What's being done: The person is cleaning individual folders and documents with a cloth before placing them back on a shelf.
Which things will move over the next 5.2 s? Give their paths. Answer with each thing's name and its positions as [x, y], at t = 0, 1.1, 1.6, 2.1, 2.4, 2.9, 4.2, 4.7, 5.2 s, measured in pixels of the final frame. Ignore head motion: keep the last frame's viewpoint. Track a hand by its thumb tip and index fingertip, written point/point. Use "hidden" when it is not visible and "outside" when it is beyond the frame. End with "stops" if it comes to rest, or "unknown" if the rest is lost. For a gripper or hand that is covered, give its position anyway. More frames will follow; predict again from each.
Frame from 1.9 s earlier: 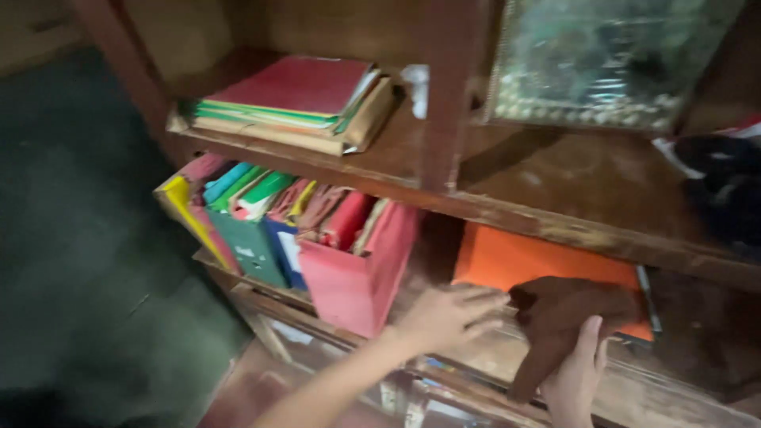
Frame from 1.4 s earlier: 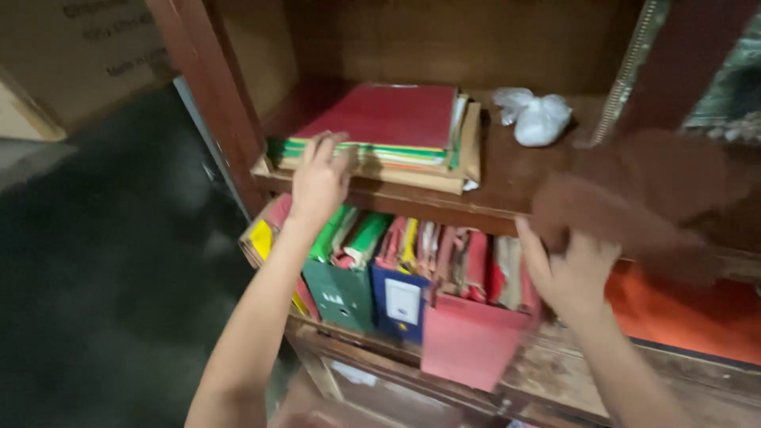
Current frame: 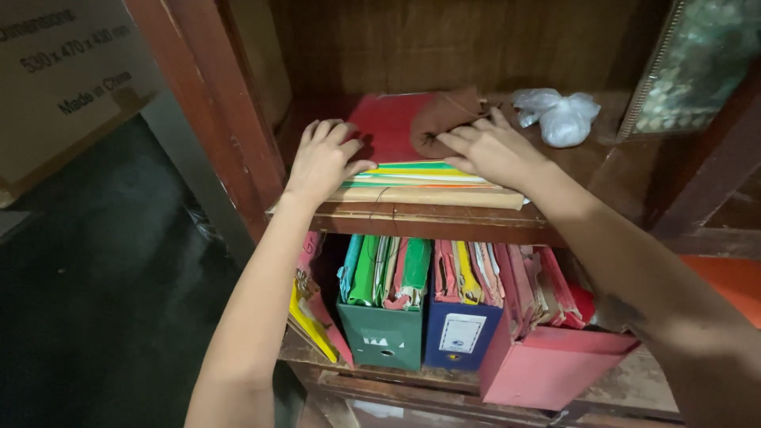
brown cloth: [445, 119] [455, 117] [608, 107] outside outside outside outside [697, 409] outside
red folder: [383, 126] [383, 122] [442, 133] [665, 253] outside outside [716, 412] outside [729, 424]
yellow folder: hidden hidden [534, 130] outside outside outside outside outside outside
left hand: [370, 166]/[362, 146] [377, 148]/[380, 126] [365, 149]/[249, 150] [353, 272]/[371, 260] [659, 391]/[691, 381] outside/[659, 420] [646, 396]/[620, 386] [633, 394]/[613, 401] [630, 383]/[606, 383]
right hand: [449, 162]/[442, 138] [461, 151]/[448, 126] [614, 143]/[614, 107] outside outside outside outside [688, 419]/[674, 388] [741, 395]/[743, 370]

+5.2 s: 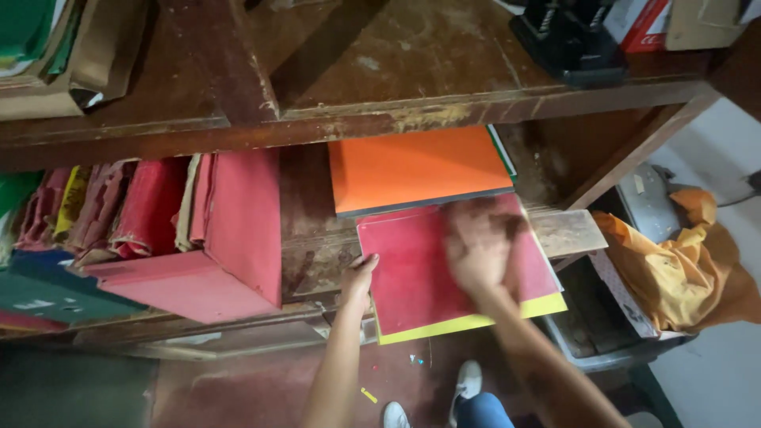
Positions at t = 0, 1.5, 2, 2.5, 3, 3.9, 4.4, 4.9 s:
brown cloth: [482, 238] [529, 237] [482, 238] [417, 262] [540, 230] [525, 231] stops
left hand: [378, 252]/[369, 255] [378, 249]/[371, 251] [375, 251]/[365, 256] [365, 260]/[364, 255] [374, 249]/[366, 254] stops
right hand: [450, 243]/[456, 221] [495, 242]/[500, 218] [462, 242]/[459, 221] [401, 278]/[401, 253] [512, 231]/[523, 213] [493, 236]/[501, 216] stops

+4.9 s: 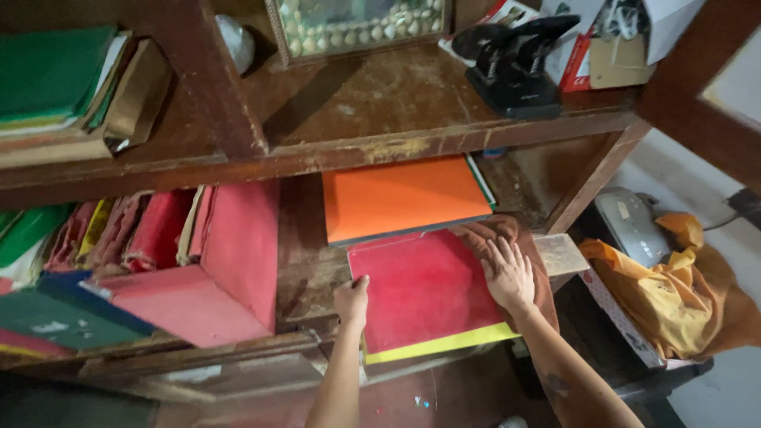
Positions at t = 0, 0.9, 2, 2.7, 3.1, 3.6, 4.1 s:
brown cloth: [511, 254] [509, 254] [507, 254] [485, 254] [413, 280] [507, 257] [528, 279]
red folder: [434, 290] [433, 285] [432, 284] [428, 285] [444, 283] [440, 284] [445, 279]
left hand: [369, 276]/[362, 284] [375, 271]/[372, 256] [380, 269]/[371, 255] [371, 270]/[368, 256] [369, 279]/[367, 259] [450, 326]/[426, 290] [451, 318]/[458, 306]
right hand: [483, 261]/[490, 241] [483, 256]/[490, 238] [480, 258]/[488, 239] [451, 254]/[455, 237] [397, 296]/[398, 276] [481, 260]/[484, 237] [512, 274]/[505, 259]

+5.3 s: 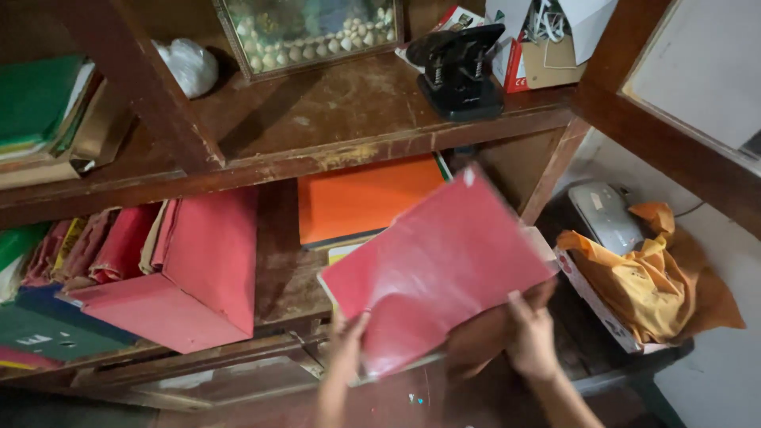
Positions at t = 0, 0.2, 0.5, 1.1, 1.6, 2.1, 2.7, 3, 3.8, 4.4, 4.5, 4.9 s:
brown cloth: [493, 331] [554, 288] [384, 270] [473, 246] [394, 267] [500, 258] [445, 258] [420, 222] [421, 210] [376, 249] [357, 289] [474, 249]
red folder: [438, 269] [408, 285] [422, 277] [410, 278] [427, 269] [420, 275] [381, 250] [374, 221] [375, 205] [379, 191] stops
yellow folder: [341, 254] [341, 254] [341, 254] [341, 254] [341, 254] [341, 254] [341, 254] [341, 254] [341, 254] [341, 254] [341, 254] [416, 273]
left hand: [369, 313]/[357, 295] [350, 297]/[343, 285] [352, 288]/[350, 288] [357, 285]/[345, 286] [354, 285]/[344, 279] [356, 280]/[348, 278] [328, 268]/[322, 252] [333, 253]/[325, 252] [327, 224]/[313, 229] [349, 306]/[351, 324] [342, 314]/[344, 318] [350, 297]/[351, 307]
right hand: [512, 293]/[508, 285] [559, 275]/[553, 281] [374, 302]/[375, 277] [462, 245]/[467, 229] [391, 279]/[390, 263] [496, 248]/[486, 227] [464, 286]/[434, 268] [429, 234]/[408, 232] [395, 215]/[397, 202] [368, 255]/[365, 246] [339, 288]/[337, 276] [452, 249]/[452, 231]

